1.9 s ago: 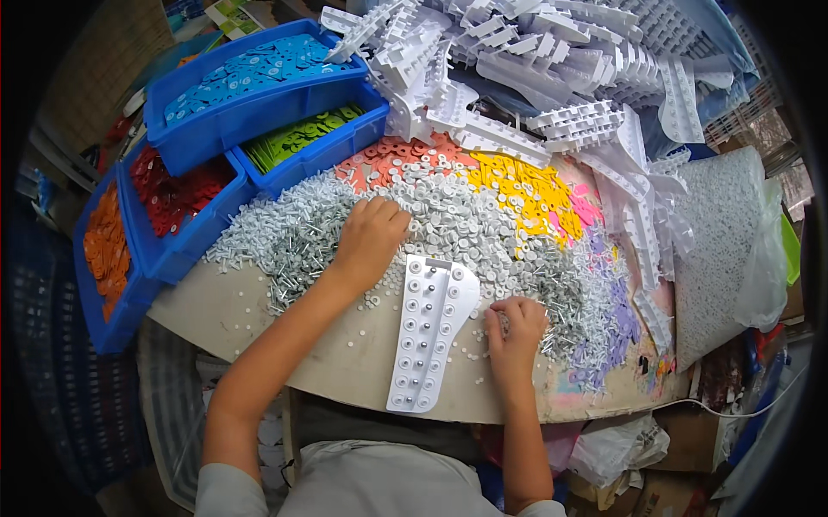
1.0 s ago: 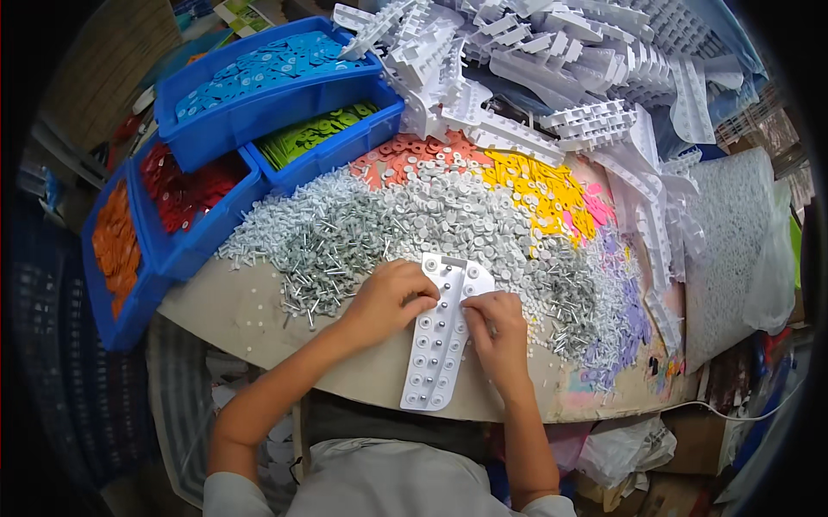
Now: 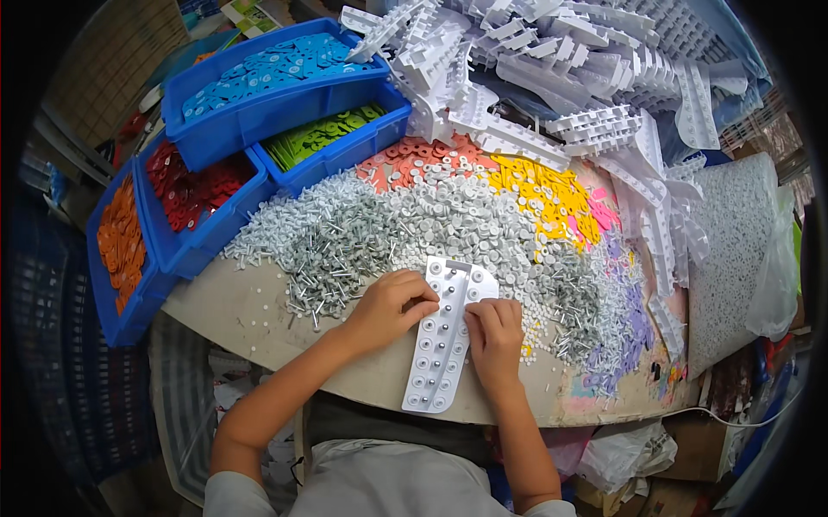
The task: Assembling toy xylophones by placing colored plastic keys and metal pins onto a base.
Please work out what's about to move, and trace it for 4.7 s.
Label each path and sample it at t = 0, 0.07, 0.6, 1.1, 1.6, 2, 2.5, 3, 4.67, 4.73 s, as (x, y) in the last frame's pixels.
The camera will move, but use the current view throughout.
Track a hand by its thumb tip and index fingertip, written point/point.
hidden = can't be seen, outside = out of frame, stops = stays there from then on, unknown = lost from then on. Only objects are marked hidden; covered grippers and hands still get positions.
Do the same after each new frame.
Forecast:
left hand: (433, 313)/(429, 305) (434, 313)/(430, 305) (423, 244)/(418, 240) (409, 271)/(413, 266) (386, 307)/(390, 303) (424, 323)/(424, 315) (437, 328)/(428, 322) (432, 260)/(426, 255) (425, 350)/(420, 342) (427, 349)/(423, 341)
right hand: (470, 316)/(472, 310) (470, 316)/(472, 311) (528, 317)/(530, 313) (497, 321)/(502, 317) (472, 334)/(473, 330) (465, 334)/(470, 331) (464, 335)/(469, 330) (468, 336)/(473, 332) (459, 353)/(463, 347) (459, 352)/(463, 347)

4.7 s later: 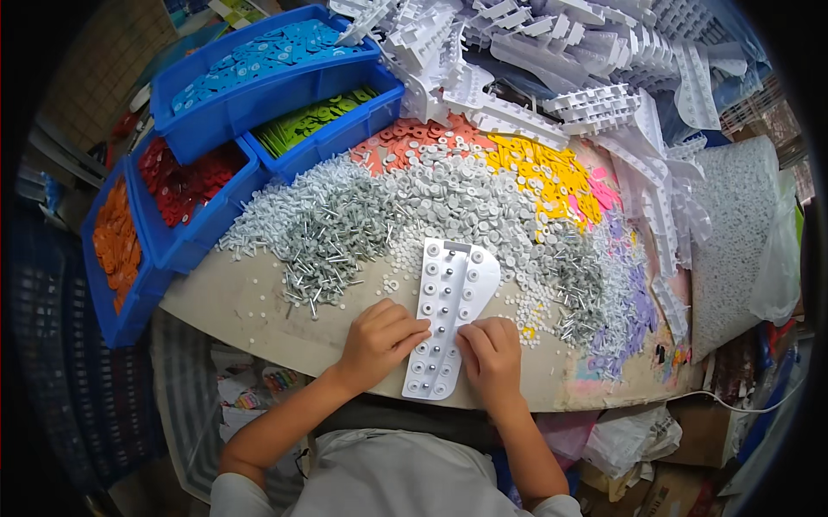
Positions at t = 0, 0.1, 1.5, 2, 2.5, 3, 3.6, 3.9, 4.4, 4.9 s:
left hand: (426, 335)/(421, 327) (429, 334)/(424, 326) (395, 279)/(392, 274) (413, 339)/(411, 331) (424, 349)/(424, 342) (421, 253)/(424, 240) (409, 280)/(413, 266) (421, 340)/(422, 334) (423, 372)/(423, 366) (419, 371)/(419, 361)
right hand: (461, 337)/(465, 332) (461, 336)/(465, 331) (496, 336)/(500, 331) (453, 357)/(460, 350) (454, 355)/(460, 351) (456, 354)/(461, 350) (535, 290)/(539, 287) (532, 290)/(538, 289) (454, 375)/(457, 369) (449, 372)/(453, 367)

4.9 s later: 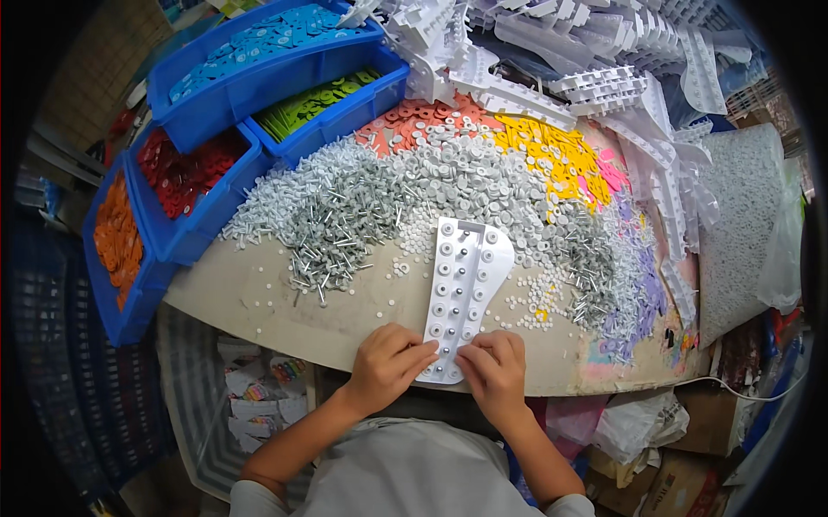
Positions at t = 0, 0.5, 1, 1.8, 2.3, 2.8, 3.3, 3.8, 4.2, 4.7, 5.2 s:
orange xylophone key: hidden hidden hidden hidden hidden hidden hidden hidden (111, 239) (345, 282) (408, 231)
red xylophone key: hidden hidden hidden hidden hidden hidden hidden hidden (186, 214) (518, 252) (466, 255)
left hand: (432, 357)/(432, 346) (422, 196)/(417, 188) (408, 213)/(406, 205) (425, 372)/(427, 368) (435, 374)/(437, 367) (445, 364)/(441, 359) (317, 325)/(312, 317) (133, 241)/(131, 238) (117, 233)/(120, 241) (318, 285)/(320, 280) (383, 234)/(379, 232)
right hand: (462, 358)/(466, 352) (498, 345)/(502, 342) (528, 266)/(532, 262) (462, 374)/(463, 367) (466, 386)/(458, 373) (478, 381)/(461, 367) (187, 215)/(186, 207) (188, 174)/(190, 166) (236, 224)/(196, 191) (508, 256)/(517, 240) (460, 250)/(470, 248)

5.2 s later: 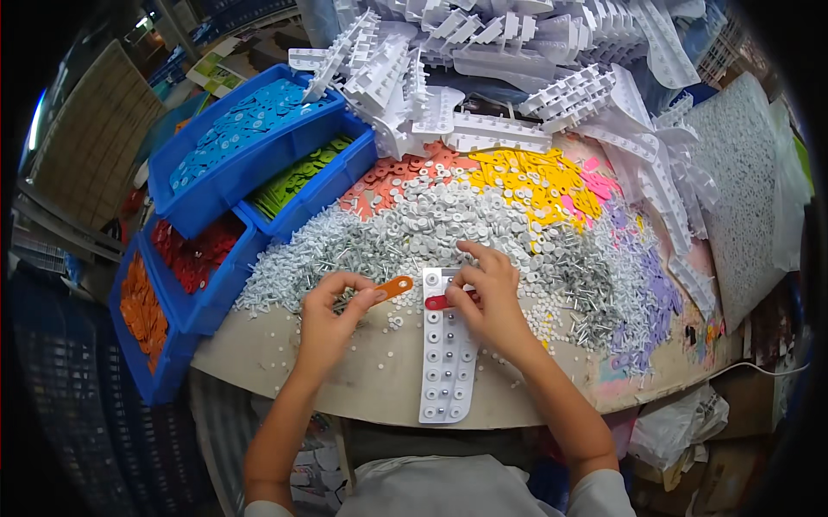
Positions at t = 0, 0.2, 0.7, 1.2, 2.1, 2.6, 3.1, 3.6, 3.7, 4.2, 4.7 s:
orange xylophone key: (391, 288) (412, 276) (446, 259) (465, 281) hidden hidden hidden (451, 280) stops
blue xylophone key: hidden hidden hidden hidden hidden hidden (284, 280) (427, 323) (432, 318) (455, 318) (453, 318)
green xylophone key: hidden hidden hidden hidden hidden hidden (387, 277) (505, 356) (504, 360) (530, 359) (475, 352)
left hand: (370, 293)/(368, 292) (397, 280)/(387, 280) (434, 262)/(421, 256) (454, 280)/(445, 272) (234, 174)/(232, 174) (206, 120)/(213, 124) (289, 297)/(294, 267) (408, 322)/(412, 316) (415, 320)/(416, 314) (446, 316)/(436, 311) (428, 333)/(412, 310)
right hand: (449, 295)/(458, 292) (452, 291)/(459, 288) (451, 290)/(460, 282) (453, 290)/(489, 250) (295, 207)/(305, 194) (296, 205)/(299, 195) (412, 284)/(407, 283) (524, 363)/(515, 345) (520, 363)/(517, 343) (532, 362)/(532, 341) (479, 348)/(485, 339)

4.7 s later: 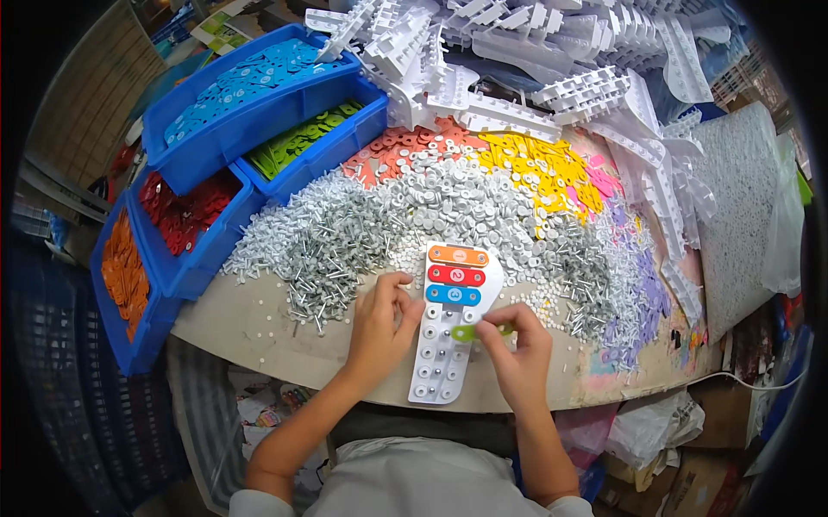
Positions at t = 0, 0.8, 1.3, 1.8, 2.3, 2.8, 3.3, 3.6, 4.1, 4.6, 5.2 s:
green xylophone key: (477, 332) (449, 315) stops
salmon xylophone key: hidden hidden hidden hidden hidden (381, 165) (430, 228) (446, 335) (448, 334) stops
yellow xylophone key: hidden hidden hidden hidden hidden (575, 169) (590, 183) (509, 343) (490, 355) (448, 355) (449, 350)
left hand: (426, 309)/(411, 285) (438, 310)/(427, 298) (371, 168)/(366, 168) (373, 171)/(370, 172) (381, 167)/(366, 163) (380, 171)/(371, 163) (417, 230)/(415, 226) (433, 334)/(429, 330) (438, 327)/(431, 306) (433, 347)/(407, 299) (438, 406)/(416, 345)
right hand: (479, 329)/(486, 320) (468, 313)/(493, 305) (494, 306)/(513, 298) (553, 163)/(553, 153) (560, 174)/(560, 167) (569, 178)/(571, 169) (602, 180)/(607, 184) (523, 351)/(529, 349) (501, 367)/(507, 359) (456, 362)/(463, 357) (615, 182)/(612, 174)

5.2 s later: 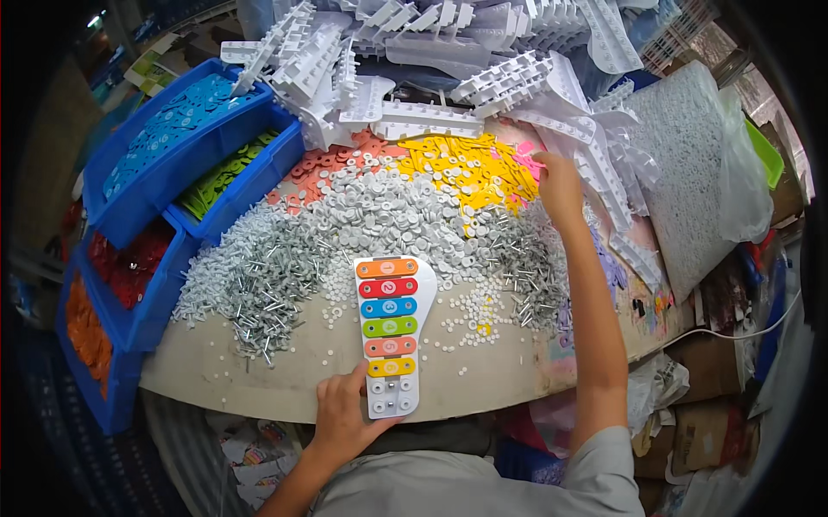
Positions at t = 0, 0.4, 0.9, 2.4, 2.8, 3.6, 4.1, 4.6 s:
pink xylophone key: hidden (523, 154) (449, 342) (391, 383) stops
left hand: (399, 419)/(362, 364) (399, 415)/(363, 364) (379, 394)/(342, 354) (377, 381)/(355, 342) (366, 385)/(340, 351) (368, 391)/(353, 361) (392, 395)/(371, 360) (223, 334)/(205, 315)
right hand: (541, 165)/(538, 158) (532, 162)/(530, 157) (467, 344)/(453, 324) (410, 375)/(424, 374) (556, 336)/(556, 332) (442, 392)/(452, 389) (418, 393)/(442, 386) (457, 369)/(466, 375)

